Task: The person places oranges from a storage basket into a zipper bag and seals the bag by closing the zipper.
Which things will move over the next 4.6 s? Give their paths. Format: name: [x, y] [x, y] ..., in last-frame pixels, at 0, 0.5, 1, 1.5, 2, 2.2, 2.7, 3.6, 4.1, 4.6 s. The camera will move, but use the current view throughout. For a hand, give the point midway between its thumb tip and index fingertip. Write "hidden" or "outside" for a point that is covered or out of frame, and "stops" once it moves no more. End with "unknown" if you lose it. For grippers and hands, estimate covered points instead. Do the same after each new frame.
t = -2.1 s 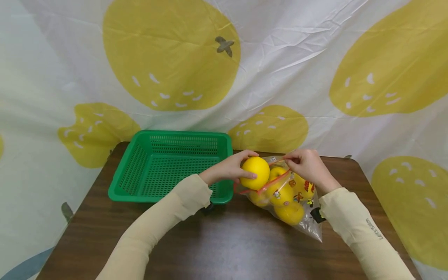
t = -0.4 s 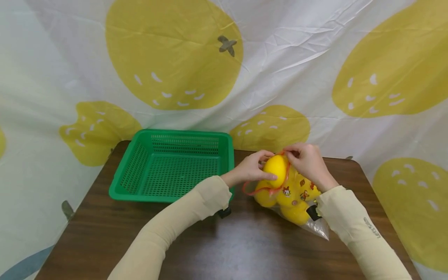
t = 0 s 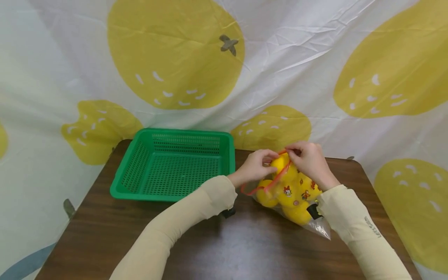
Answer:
yellow-orange citrus fruit: [281, 166] [285, 166] [280, 169] [280, 172] [284, 177] [285, 179] [285, 180] [283, 177] [281, 173] [281, 170]
left hand: [279, 162] [279, 163] [263, 159] [268, 167] [272, 174] [274, 174] [281, 168] [281, 160] [264, 155] [260, 156]
right hand: [285, 149] [288, 148] [288, 150] [294, 154] [304, 151] [307, 150] [316, 166] [328, 204] [341, 179] [342, 172]

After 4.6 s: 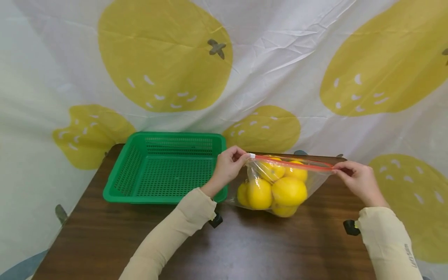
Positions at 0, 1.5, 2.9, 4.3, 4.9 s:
left hand: [251, 155] [272, 157] [270, 153] [272, 153] [254, 150]
right hand: [330, 169] [274, 157] [289, 161] [287, 159] [316, 165]

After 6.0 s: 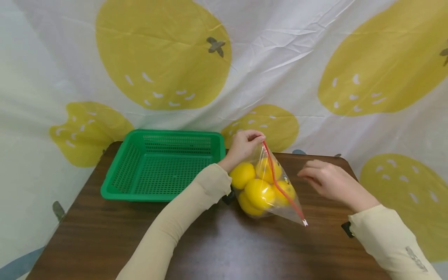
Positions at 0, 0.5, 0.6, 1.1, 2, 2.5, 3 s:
yellow-orange citrus fruit: [269, 170] [268, 171] [267, 170] [272, 172] [287, 179] [290, 198] hidden
clear cartoon-print zipper bag of oranges: [265, 187] [264, 188] [263, 187] [261, 187] [272, 184] [274, 202] hidden
left hand: [265, 137] [264, 139] [263, 139] [257, 166] [246, 170] [249, 175] unknown
right hand: [296, 177] [269, 157] [269, 157] [272, 154] [300, 152] [306, 169] unknown

